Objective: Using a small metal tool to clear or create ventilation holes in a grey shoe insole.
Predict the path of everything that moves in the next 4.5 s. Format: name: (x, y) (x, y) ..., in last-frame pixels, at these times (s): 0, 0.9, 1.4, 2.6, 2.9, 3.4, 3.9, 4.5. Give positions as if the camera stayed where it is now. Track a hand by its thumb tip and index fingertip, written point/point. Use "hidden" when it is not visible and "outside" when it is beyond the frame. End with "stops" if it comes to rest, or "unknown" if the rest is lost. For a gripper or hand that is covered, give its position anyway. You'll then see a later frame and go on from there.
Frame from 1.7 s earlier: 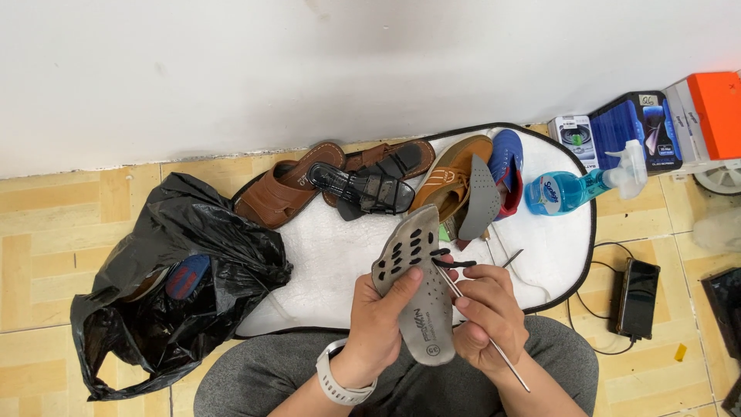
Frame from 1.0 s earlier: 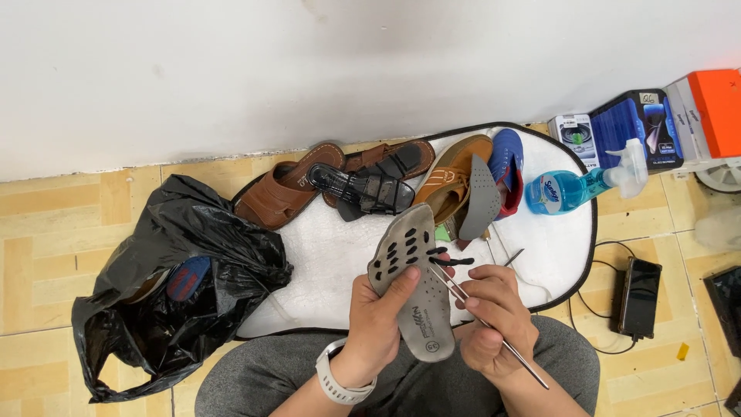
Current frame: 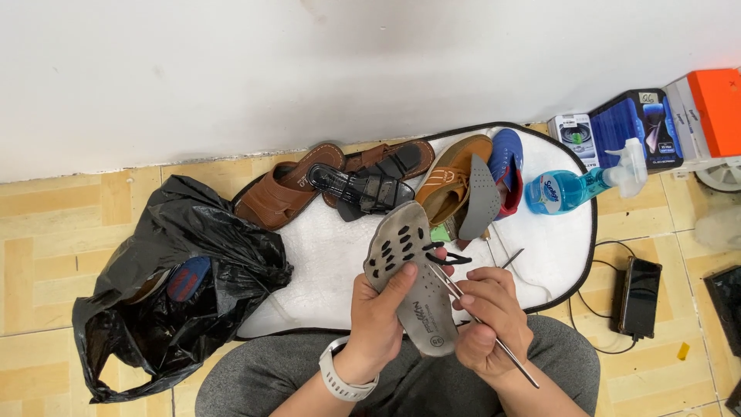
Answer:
left hand: (414, 270)/(422, 239) (420, 278)/(435, 266) (420, 278)/(433, 263) (422, 279)/(433, 281) (418, 277)/(434, 268) (412, 274)/(422, 266) (420, 278)/(429, 278) (418, 278)/(430, 280)
right hand: (479, 321)/(466, 301) (486, 319)/(473, 302) (491, 326)/(479, 303) (479, 321)/(472, 305) (485, 333)/(473, 309) (482, 325)/(472, 303) (492, 329)/(480, 301) (472, 320)/(468, 302)

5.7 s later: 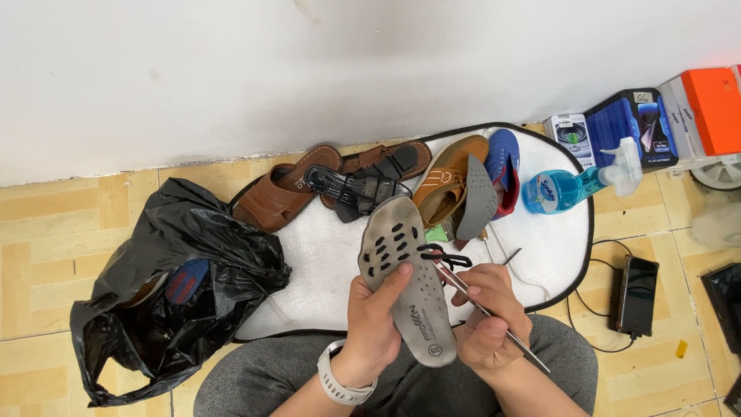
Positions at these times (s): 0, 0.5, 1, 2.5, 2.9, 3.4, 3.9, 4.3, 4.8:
right hand: (497, 320)/(474, 293) (495, 318)/(470, 292) (492, 317)/(464, 291) (503, 305)/(477, 284) (500, 303)/(475, 282) (484, 313)/(464, 295) (480, 309)/(463, 294) (506, 305)/(478, 287) (496, 306)/(472, 290)

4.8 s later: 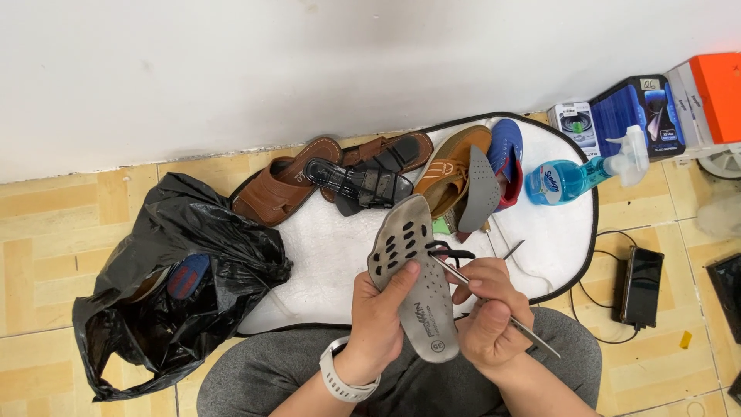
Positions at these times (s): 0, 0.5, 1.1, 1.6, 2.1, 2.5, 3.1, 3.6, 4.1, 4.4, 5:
grey perforated insole with black lace: (415, 278) (413, 276) (413, 272) (413, 272) (415, 275) (413, 273) (414, 271) (414, 273) (401, 261) (410, 243) (427, 249)
metal tweezers: (494, 306) (496, 310) (495, 303) (499, 301) (509, 301) (507, 302) (498, 300) (487, 305) (513, 301) (559, 276) (567, 270)
left hand: (414, 270)/(425, 256) (413, 269)/(419, 259) (411, 267)/(420, 257) (413, 267)/(420, 249) (412, 269)/(419, 257) (413, 269)/(420, 257) (412, 266)/(420, 256) (411, 265)/(422, 254) (402, 254)/(407, 232) (413, 236)/(423, 211) (424, 241)/(434, 221)
right hand: (499, 303)/(474, 286) (503, 313)/(479, 288) (498, 308)/(473, 285) (509, 302)/(479, 281) (519, 302)/(491, 278) (522, 306)/(491, 282) (505, 301)/(476, 282) (478, 298)/(461, 281) (518, 302)/(488, 280) (573, 281)/(545, 257) (551, 267)/(544, 254)

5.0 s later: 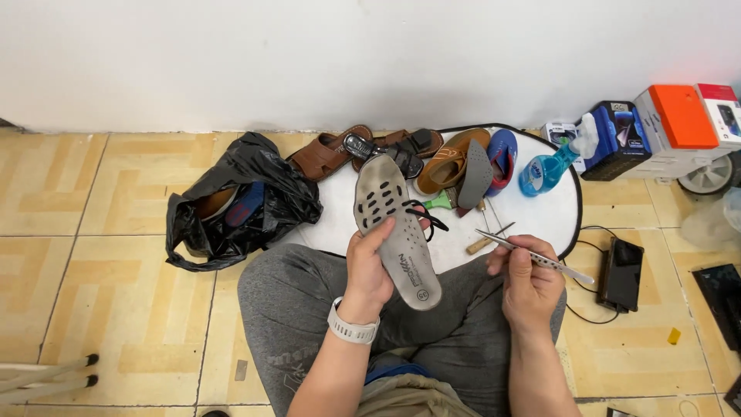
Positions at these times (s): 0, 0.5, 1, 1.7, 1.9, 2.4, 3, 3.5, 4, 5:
grey perforated insole with black lace: (396, 233) (398, 208) (402, 215) (415, 229) (415, 228) (416, 232) (404, 231) (339, 239) (356, 247) (368, 252)
metal tweezers: (535, 256) (575, 168) (536, 134) (520, 180) (514, 186) (521, 220) (514, 246) (442, 241) (442, 263) (431, 260)
left hand: (390, 224)/(405, 208) (377, 200)/(406, 171) (380, 209)/(403, 181) (392, 225)/(409, 187) (393, 224)/(408, 185) (395, 227)/(408, 185) (386, 239)/(397, 215) (337, 233)/(341, 207) (356, 238)/(356, 215) (364, 249)/(366, 231)
right hand: (519, 252)/(514, 241) (538, 164)/(534, 155) (511, 145)/(498, 136) (518, 181)/(502, 176) (509, 187)/(493, 179) (499, 215)/(493, 206) (491, 239)/(480, 229) (436, 233)/(416, 225) (444, 263)/(422, 249) (441, 264)/(412, 246)

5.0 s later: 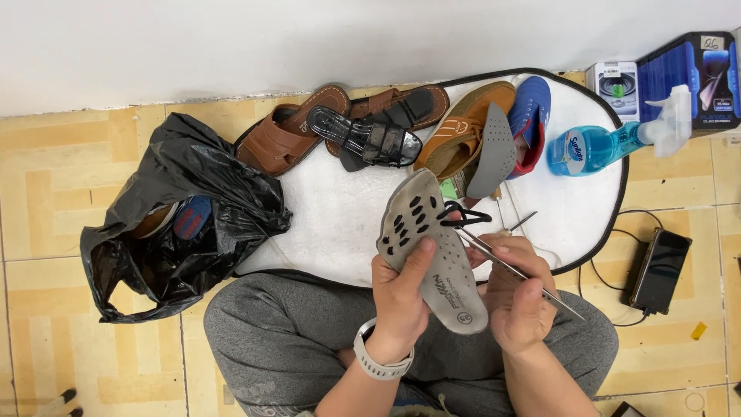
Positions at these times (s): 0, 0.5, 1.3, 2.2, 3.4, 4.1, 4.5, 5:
metal tweezers: (520, 273) (509, 286) (502, 286) (514, 276) (491, 282) (504, 272) (503, 276) (489, 294)
left hand: (427, 248)/(430, 225) (428, 245)/(431, 214) (426, 243)/(430, 217) (436, 245)/(448, 231) (421, 239)/(419, 203) (425, 245)/(434, 231) (427, 246)/(438, 227) (431, 247)/(444, 232)
right hand: (533, 280)/(496, 253) (519, 296)/(481, 264) (508, 294)/(467, 264) (522, 280)/(491, 265) (489, 283)/(462, 265) (507, 273)/(480, 256) (502, 274)/(480, 258) (469, 279)/(458, 267)

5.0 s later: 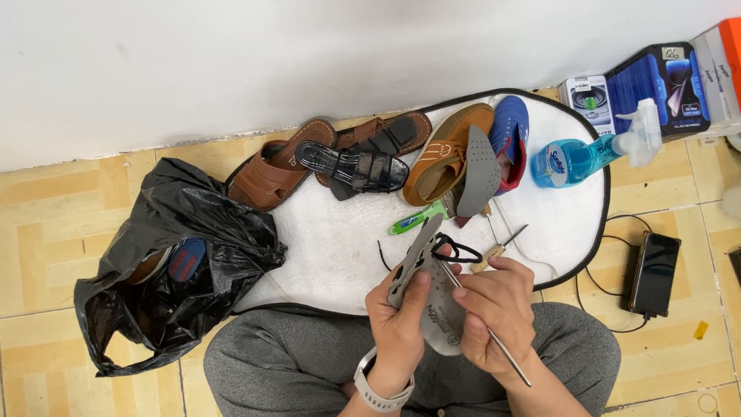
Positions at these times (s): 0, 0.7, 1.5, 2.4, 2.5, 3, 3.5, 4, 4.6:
metal tweezers: (486, 323) (501, 303) (491, 316) (494, 314) (501, 316) (497, 314) (505, 316) (501, 314) (496, 321)
left hand: (425, 279)/(437, 263) (422, 275)/(428, 258) (423, 276)/(426, 252) (423, 276)/(428, 262) (422, 276)/(428, 262) (425, 276)/(433, 274) (425, 275)/(433, 262) (429, 277)/(437, 284) (420, 276)/(425, 261)
right hand: (466, 310)/(454, 297) (512, 306)/(475, 284) (484, 315)/(466, 296) (487, 313)/(471, 293) (494, 312)/(479, 293) (490, 311)/(475, 293) (504, 315)/(484, 294) (495, 313)/(480, 294) (504, 332)/(473, 301)

